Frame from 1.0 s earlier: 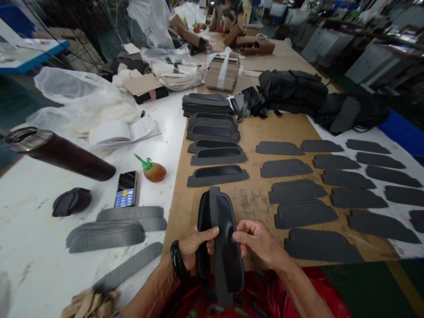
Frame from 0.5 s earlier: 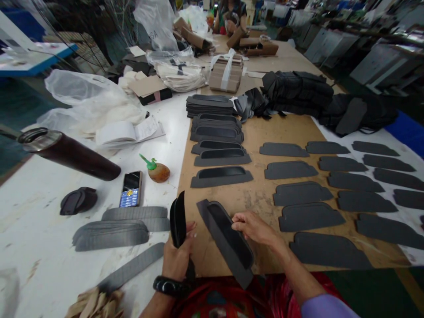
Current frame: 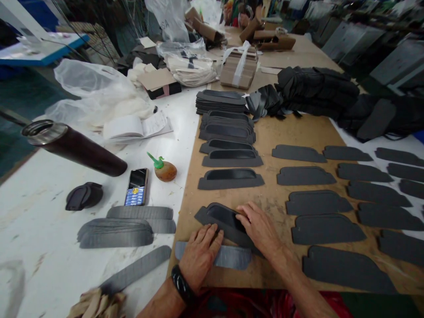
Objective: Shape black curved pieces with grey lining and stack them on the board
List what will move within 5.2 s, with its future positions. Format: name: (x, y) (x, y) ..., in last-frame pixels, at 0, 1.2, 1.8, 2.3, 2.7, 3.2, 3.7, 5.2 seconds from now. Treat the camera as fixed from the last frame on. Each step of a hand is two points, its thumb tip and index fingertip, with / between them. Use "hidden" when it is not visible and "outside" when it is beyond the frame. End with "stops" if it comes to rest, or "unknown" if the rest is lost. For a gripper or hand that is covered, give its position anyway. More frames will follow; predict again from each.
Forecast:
stack of black curved pieces with grey backs: (215, 256) (209, 280) (210, 273) (213, 269) (209, 269) (202, 270) (215, 273) (212, 265)
black curved piece on grey lining: (229, 225) (236, 235) (235, 233) (235, 233) (235, 233) (238, 235) stops
left hand: (210, 246)/(224, 234) (202, 272)/(222, 250) (194, 266)/(216, 238) (194, 265)/(219, 237) (194, 264)/(218, 238) (181, 268)/(207, 240) (202, 264)/(220, 240) (197, 257)/(221, 237)
right hand: (241, 216)/(237, 213) (219, 234)/(216, 228) (242, 233)/(238, 224) (252, 235)/(250, 226) (242, 252)/(243, 231) (245, 249)/(241, 232) (245, 249)/(240, 233) (276, 242)/(268, 229)

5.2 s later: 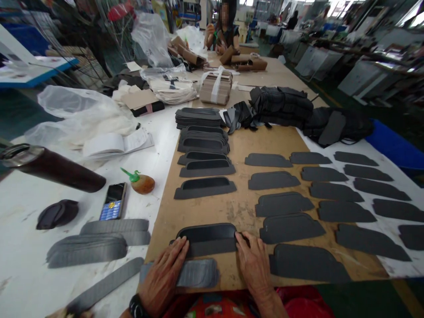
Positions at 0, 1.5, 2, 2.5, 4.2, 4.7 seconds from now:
stack of black curved pieces with grey backs: (181, 273) (192, 278) (206, 273) (175, 260) (247, 248) (273, 261)
black curved piece on grey lining: (209, 240) (203, 242) (202, 242) (205, 241) (204, 190) (204, 190)
flat grey lining piece: (308, 263) (308, 263) (308, 263) (308, 263) (303, 256) (340, 263)
left hand: (168, 267)/(190, 245) (178, 271)/(197, 248) (200, 264)/(214, 242) (160, 256)/(185, 234) (248, 252)/(249, 279) (287, 272)/(282, 297)
right hand: (243, 245)/(237, 233) (230, 233)/(231, 240) (230, 233)/(228, 240) (228, 233)/(228, 239) (335, 255)/(325, 252) (307, 254)/(304, 259)

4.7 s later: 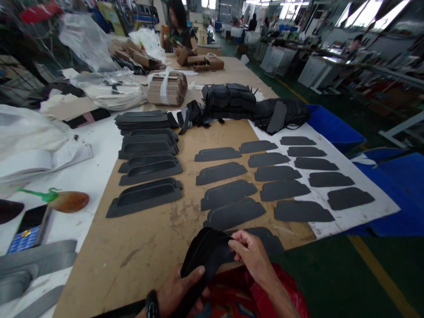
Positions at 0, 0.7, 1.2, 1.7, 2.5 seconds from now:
stack of black curved pieces with grey backs: (198, 256) (187, 299) (221, 294) (218, 282) (217, 277)
flat grey lining piece: (258, 243) (258, 243) (240, 243) (241, 241) (244, 238)
glossy black curved piece: (217, 254) (244, 250) (244, 241) (244, 239) (242, 237)
left hand: (205, 265)/(205, 291) (181, 307)/(181, 309) (212, 282)/(228, 266) (212, 271)/(229, 256) (211, 268)/(232, 253)
right hand: (231, 241)/(230, 246) (270, 243)/(273, 241) (272, 238)/(275, 239) (272, 237)/(273, 238) (271, 234)/(272, 237)

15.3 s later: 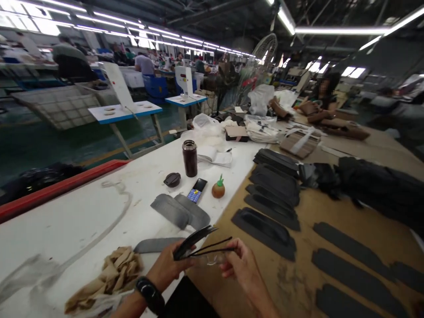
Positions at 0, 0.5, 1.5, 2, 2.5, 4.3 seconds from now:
stack of black curved pieces with grey backs: (193, 241) (206, 245) (233, 252) (219, 263) (236, 265) (258, 269)
eyeglasses with black arms: (211, 254) (249, 274) (242, 306) (243, 290) (264, 272) outside
small white cloth strip: hidden hidden hidden (220, 277) (232, 272) hidden
right hand: (225, 251)/(225, 249) (268, 267)/(262, 263) (253, 301)/(244, 286) (261, 277)/(259, 252) (275, 267)/(267, 268) outside

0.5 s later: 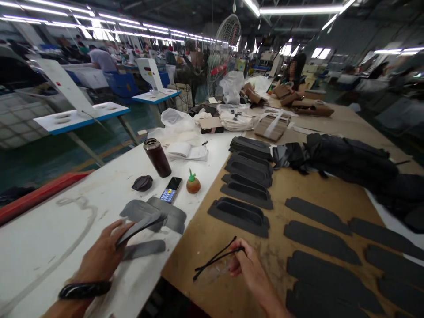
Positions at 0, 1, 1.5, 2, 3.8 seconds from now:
stack of black curved pieces with grey backs: (173, 246) (201, 247) (182, 261) (204, 258) (218, 258)
eyeglasses with black arms: (217, 263) (209, 295) (216, 279) (231, 257) (264, 297)
small white cloth strip: hidden hidden (202, 270) (214, 262) hidden
right hand: (236, 252)/(231, 250) (219, 288)/(213, 276) (232, 262)/(233, 238) (240, 251)/(235, 253) (310, 300)/(283, 297)

